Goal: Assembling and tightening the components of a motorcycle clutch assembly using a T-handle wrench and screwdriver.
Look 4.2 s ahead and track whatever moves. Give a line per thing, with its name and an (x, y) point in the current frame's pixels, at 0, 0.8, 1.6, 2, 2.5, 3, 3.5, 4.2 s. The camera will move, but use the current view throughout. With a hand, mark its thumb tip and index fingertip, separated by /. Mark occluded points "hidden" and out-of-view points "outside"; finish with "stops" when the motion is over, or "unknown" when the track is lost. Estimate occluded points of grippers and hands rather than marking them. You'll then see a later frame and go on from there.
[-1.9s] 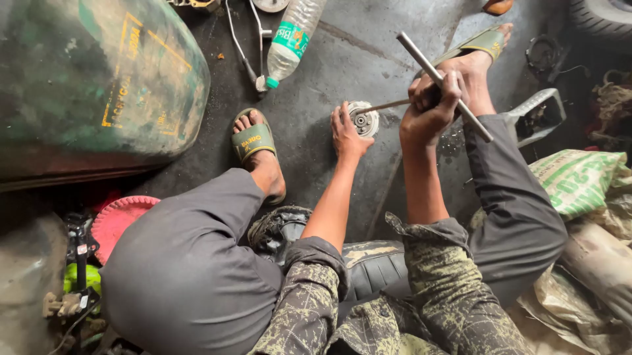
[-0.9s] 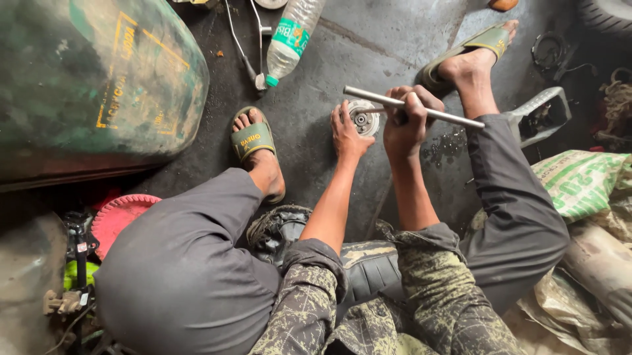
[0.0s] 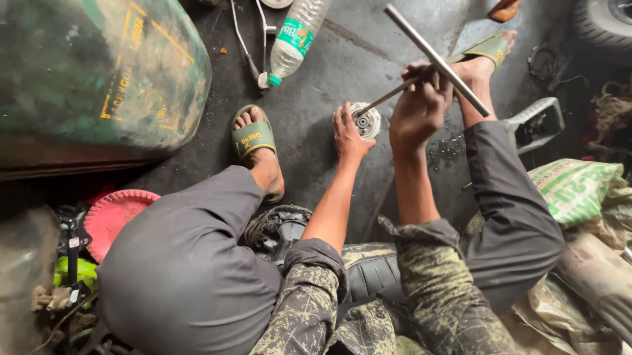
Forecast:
metal T-handle wrench: (433, 62) (443, 100) (448, 97) (444, 93) (444, 99) (445, 89) (415, 73) (409, 69)
left hand: (375, 139)/(346, 102) (373, 133)/(337, 97) (594, 142)/(614, 58) (355, 90)/(343, 52) outside outside (389, 99)/(393, 66) (408, 82)/(408, 70)
right hand: (434, 84)/(436, 61) (462, 87)/(435, 81) (471, 82)/(438, 85) (464, 76)/(443, 75) (476, 83)/(444, 86) (453, 81)/(438, 83) (409, 64)/(398, 63) (435, 71)/(425, 55)

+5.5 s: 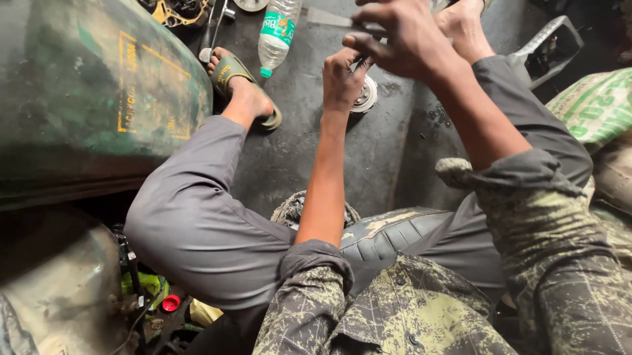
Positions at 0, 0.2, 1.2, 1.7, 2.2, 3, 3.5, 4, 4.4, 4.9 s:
metal T-handle wrench: (367, 39) (372, 40) (389, 31) (389, 37) (393, 38) (405, 51) (443, 85) (443, 76) (411, 52) (414, 52)
left hand: (374, 57)/(367, 50) (370, 55)/(367, 45) (397, 52)/(392, 44) (393, 57)/(390, 46) (395, 59)/(395, 51) (404, 69)/(403, 60) (420, 104)/(422, 85) (360, 125)/(363, 92) (358, 123)/(350, 86) (356, 122)/(350, 86)
right hand: (352, 40)/(362, 21) (360, 62)/(363, 51) (407, 56)/(406, 46) (404, 63)/(404, 54) (417, 51)/(409, 34) (428, 67)/(425, 48) (454, 93)/(463, 83) (455, 81)/(458, 66) (423, 56)/(419, 46) (428, 55)/(419, 32)

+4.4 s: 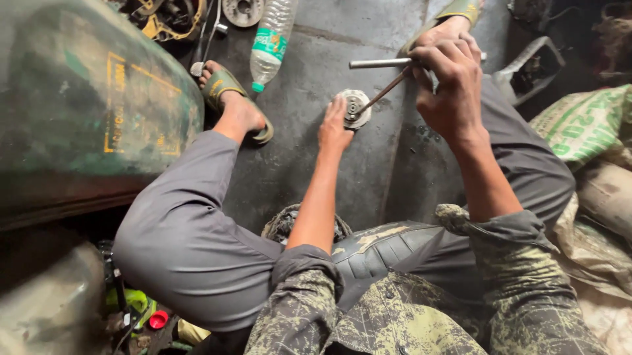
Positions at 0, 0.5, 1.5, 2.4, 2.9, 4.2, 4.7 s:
metal T-handle wrench: (405, 67) (408, 66) (418, 83) (414, 83) (414, 89) (393, 63) (405, 53)
left hand: (350, 132)/(343, 96) (349, 131)/(344, 96) (352, 132)/(345, 96) (352, 132)/(344, 97) (353, 131)/(345, 95) (355, 130)/(344, 95) (353, 132)/(356, 105)
right hand: (416, 71)/(413, 62) (421, 70)/(413, 47) (437, 65)/(412, 67) (452, 82)/(417, 69) (449, 67)/(418, 73) (425, 40)/(408, 40) (432, 13)/(408, 23)

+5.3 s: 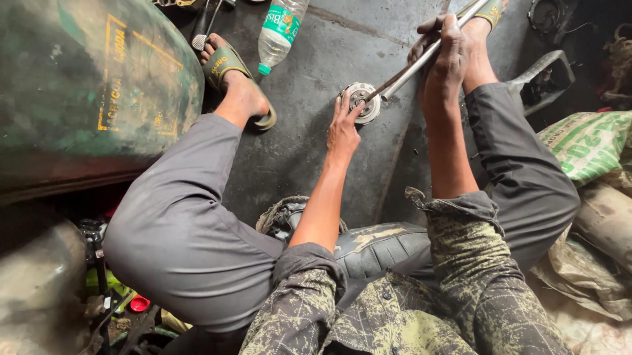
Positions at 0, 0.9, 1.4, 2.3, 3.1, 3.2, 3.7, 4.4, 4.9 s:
metal T-handle wrench: (423, 57) (412, 62) (420, 63) (399, 65) (439, 41) (438, 42) (419, 53) (439, 42) (415, 47)
left hand: (348, 124)/(364, 102) (350, 127)/(364, 101) (349, 124)/(363, 97) (350, 130)/(362, 97) (350, 130)/(351, 90) (350, 129)/(353, 90) (356, 133)/(372, 104) (344, 132)/(357, 98) (353, 139)/(368, 104)
right hand: (455, 18)/(430, 28) (412, 18)/(412, 38) (425, 15)/(422, 33) (400, 47)/(385, 46) (467, 10)/(442, 13) (467, 6)/(438, 5) (410, 24)/(403, 23) (457, 7)/(438, 3) (403, 24)/outside

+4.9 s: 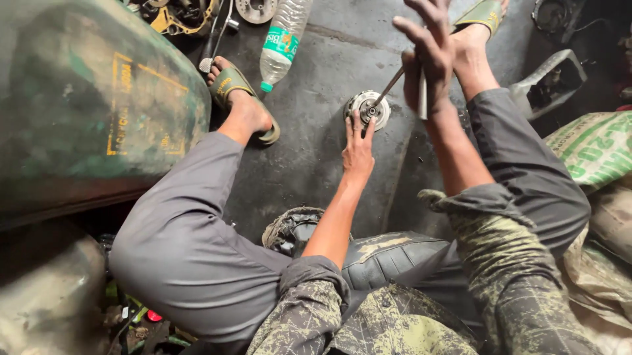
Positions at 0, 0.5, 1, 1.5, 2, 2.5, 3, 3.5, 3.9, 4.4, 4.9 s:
metal T-handle wrench: (409, 65) (421, 54) (425, 56) (410, 65) (406, 69) (435, 70) (444, 56) (445, 39) (440, 63) (447, 65) (458, 112)
right hand: (395, 45)/(393, 21) (461, 6)/outside (428, 10)/(433, 16) (400, 29)/(410, 28) (389, 47)/(388, 54) (466, 39)/(440, 49) (478, 55)/(467, 35) (461, 22)/(449, 23) (482, 51)/(455, 45) (458, 73)/(463, 47) (495, 99)/(458, 107)

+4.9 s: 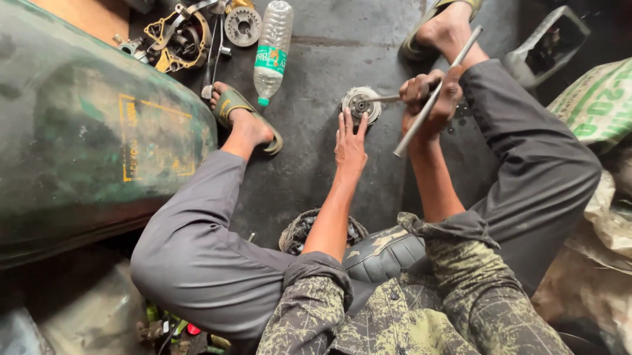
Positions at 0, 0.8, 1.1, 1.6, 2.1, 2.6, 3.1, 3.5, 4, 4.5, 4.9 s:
metal T-handle wrench: (431, 95) (391, 78) (360, 104) (355, 85) (399, 73) (405, 63) (409, 84) (392, 131) (347, 200) (442, 78) (422, 86)
right hand: (463, 76)/(431, 90) (401, 60)/(385, 84) (344, 110)/(351, 121) (345, 100)/(342, 95) (434, 51)/(421, 46) (423, 69)/(411, 57) (427, 64)/(408, 57) (406, 103)/(403, 85) (336, 169)/(343, 181) (469, 52)/(448, 57) (434, 47)/(426, 65)

